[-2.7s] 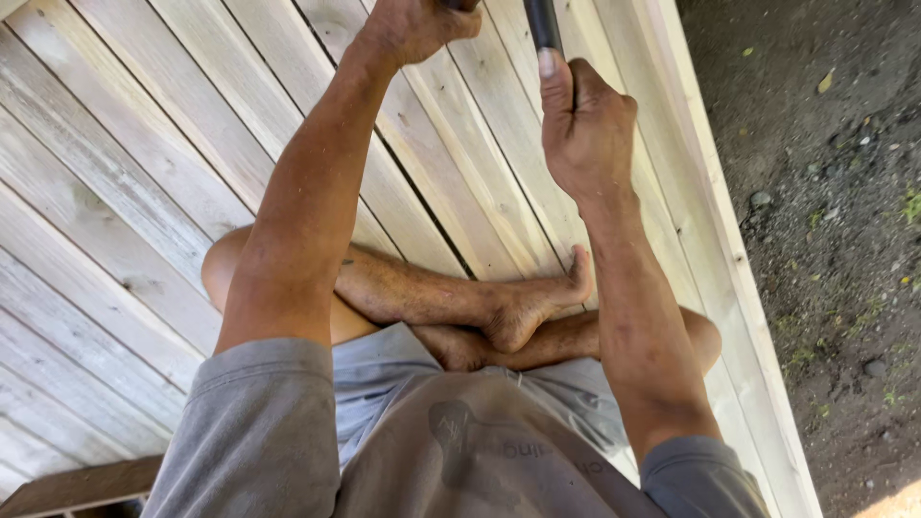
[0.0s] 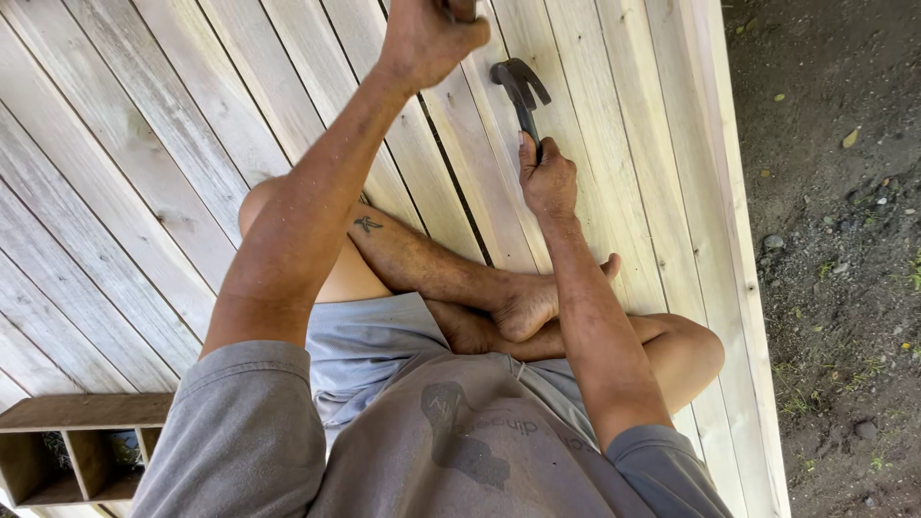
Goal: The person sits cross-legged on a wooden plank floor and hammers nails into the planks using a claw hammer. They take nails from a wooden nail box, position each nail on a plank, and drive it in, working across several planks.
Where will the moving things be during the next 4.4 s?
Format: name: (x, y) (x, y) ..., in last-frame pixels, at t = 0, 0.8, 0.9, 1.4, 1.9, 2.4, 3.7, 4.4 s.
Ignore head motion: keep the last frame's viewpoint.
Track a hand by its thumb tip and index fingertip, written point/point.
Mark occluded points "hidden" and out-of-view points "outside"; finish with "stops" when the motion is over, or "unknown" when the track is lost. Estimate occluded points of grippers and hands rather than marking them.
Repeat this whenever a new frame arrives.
black claw hammer: (528, 127) (515, 113) (515, 124) (509, 133) (488, 123) (445, 101) (446, 82) (438, 59)
reddish-brown wooden block: (460, 9) (417, 102) (454, 111) (476, 118) (404, 96) (317, 86) (322, 137) (310, 117)
left hand: (488, 20)/(464, 27) (447, 126)/(431, 98) (476, 133)/(457, 105) (494, 144)/(472, 106) (425, 108)/(418, 62) (338, 93)/(324, 34) (339, 152)/(298, 118) (330, 135)/(284, 99)
right hand: (522, 134)/(535, 162) (508, 116)/(529, 146) (505, 124)/(530, 152) (492, 121)/(519, 153) (464, 117)/(483, 153) (433, 112)/(465, 140) (457, 93)/(466, 68) (440, 74)/(450, 46)

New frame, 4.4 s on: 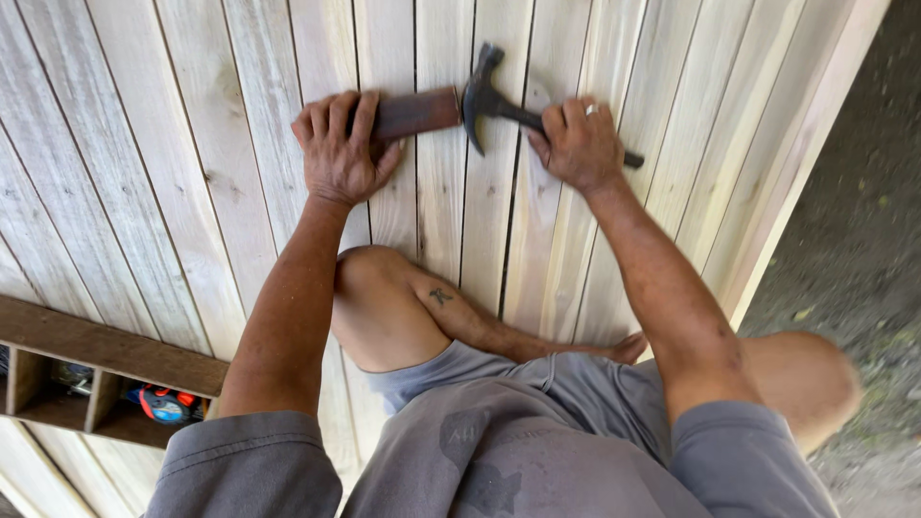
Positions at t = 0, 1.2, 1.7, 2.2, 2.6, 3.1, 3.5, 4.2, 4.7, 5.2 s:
black claw hammer: (532, 121) (548, 102) (512, 112) (574, 120) (639, 249) (673, 286) (686, 332) (671, 322) (625, 303) (612, 290)
reddish-brown wooden block: (389, 118) hidden (382, 108) (408, 152) (505, 203) (515, 208) (505, 213) (559, 221) stops
right hand: (526, 134)/(549, 116) (531, 102)/(545, 78) (512, 134)/(539, 128) (563, 132)/(586, 137) (645, 257)/(627, 272) (688, 308)/(657, 309) (701, 364)/(666, 347) (667, 361)/(663, 336) (634, 343)/(644, 324) (628, 329)/(638, 318)

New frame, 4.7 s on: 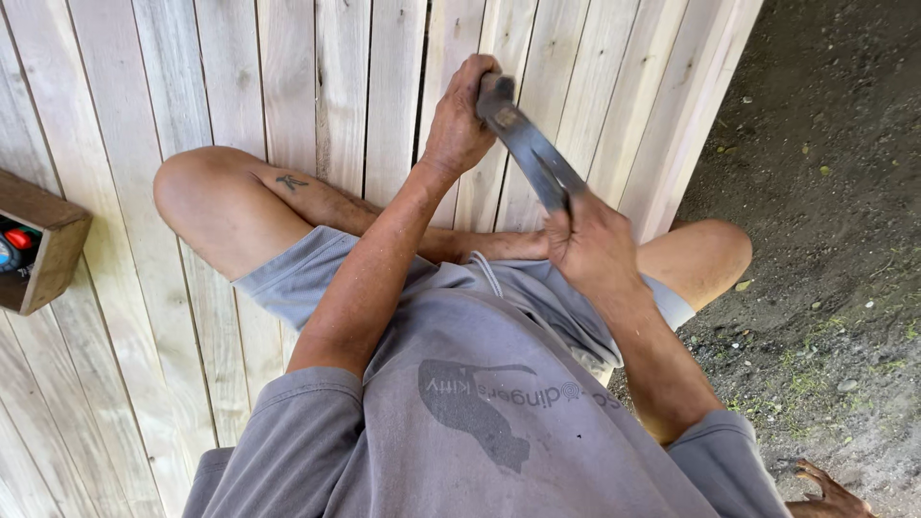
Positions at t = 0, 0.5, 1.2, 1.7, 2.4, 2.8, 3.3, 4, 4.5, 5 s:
black claw hammer: (540, 161) (533, 163) (632, 130) (590, 115) (591, 76) (503, 56) (506, 56) (574, 67) (529, 99) (491, 106)
reddish-brown wooden block: (488, 98) (486, 101) (480, 137) (481, 125) (461, 122) (468, 117) (467, 121) (475, 122) (484, 156) (371, 87)
left hand: (502, 105)/(492, 73) (499, 109)/(490, 74) (489, 121)/(485, 87) (488, 118)/(486, 84) (482, 108)/(475, 77) (485, 106)/(484, 85) (483, 108)/(480, 77) (486, 110)/(482, 77) (492, 133)/(488, 99) (400, 69)/(379, 38)
right hand: (546, 207)/(560, 191) (546, 207)/(559, 200) (634, 162)/(612, 189) (594, 136)/(584, 164) (597, 112)/(584, 141) (510, 64)/(522, 91) (515, 72)/(526, 95) (551, 94)/(548, 92) (517, 108)/(542, 122) (483, 116)/(509, 136)

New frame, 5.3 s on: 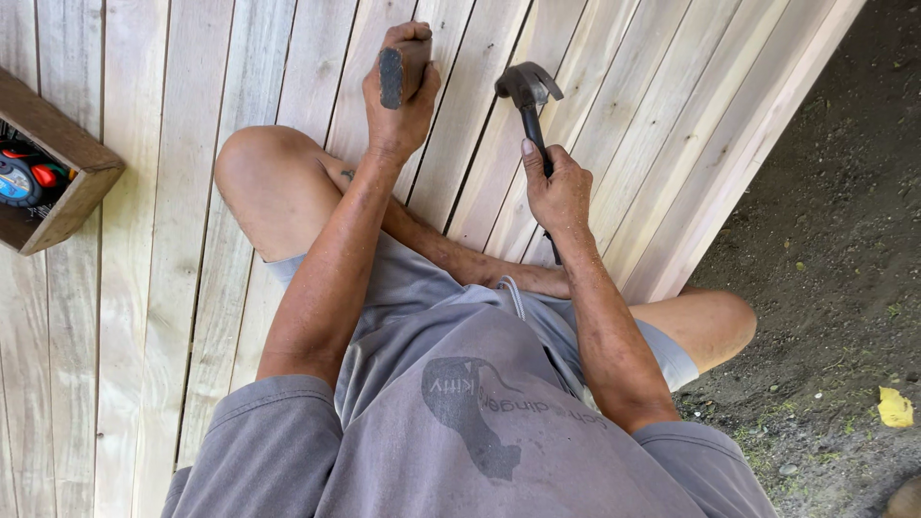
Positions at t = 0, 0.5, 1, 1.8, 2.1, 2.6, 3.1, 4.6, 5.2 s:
black claw hammer: (535, 141) (502, 75) (473, 68) (556, 84) (540, 61) (517, 67) (507, 154) (458, 165) (593, 126)
reddish-brown wooden block: (403, 72) (374, 22) (389, 28) (395, 28) (394, 28) (402, 56) (406, 61) (440, 78) (439, 90)
left hand: (434, 65)/(424, 32) (414, 48)/(409, 14) (421, 50)/(415, 4) (423, 52)/(423, 24) (421, 51)/(421, 25) (422, 60)/(422, 29) (455, 65)/(445, 45) (461, 93)/(459, 70) (459, 89)/(459, 71)
right hand: (525, 143)/(537, 170) (502, 87)/(498, 125) (470, 85)/(502, 108) (521, 118)/(519, 123) (534, 105)/(520, 125) (510, 96)/(516, 87) (494, 169)/(510, 191) (474, 211)/(482, 197) (551, 150)/(542, 150)

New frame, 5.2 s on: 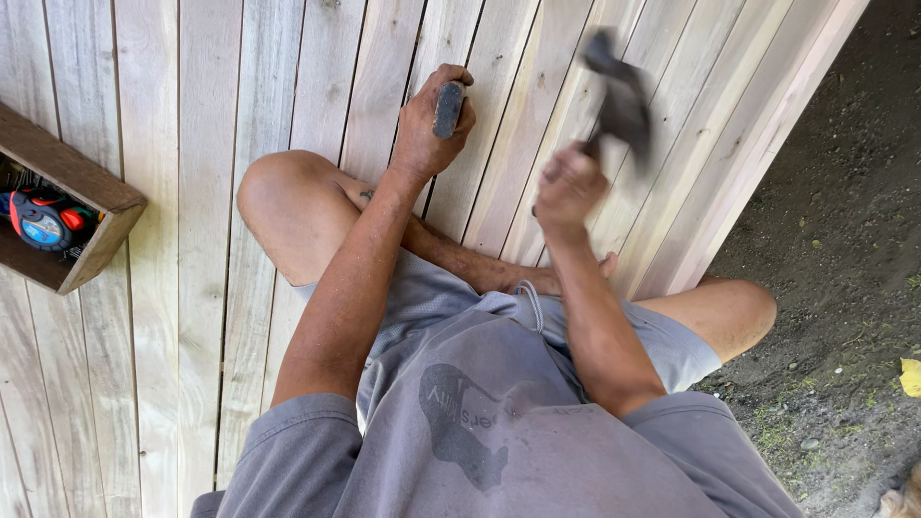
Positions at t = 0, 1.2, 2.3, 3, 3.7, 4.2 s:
black claw hammer: (604, 129) (555, 90) (491, 145) (339, 79) (479, 130) (591, 148)
reddish-brown wooden block: (449, 108) (454, 105) (446, 118) (429, 142) stops
wooden nail box with compartments: (29, 196) (29, 196) (29, 196) (29, 196) (197, 68) (394, 46)
left hand: (465, 98)/(465, 81) (468, 102)/(467, 78) (462, 112)/(446, 106) (182, 138)/(113, 168) (404, 30)/(374, 3) (551, 95)/(540, 27)
right hand: (563, 158)/(552, 155) (540, 113)/(544, 120) (472, 151)/(493, 162) (341, 113)/(372, 111) (471, 156)/(490, 128) (566, 171)/(602, 155)

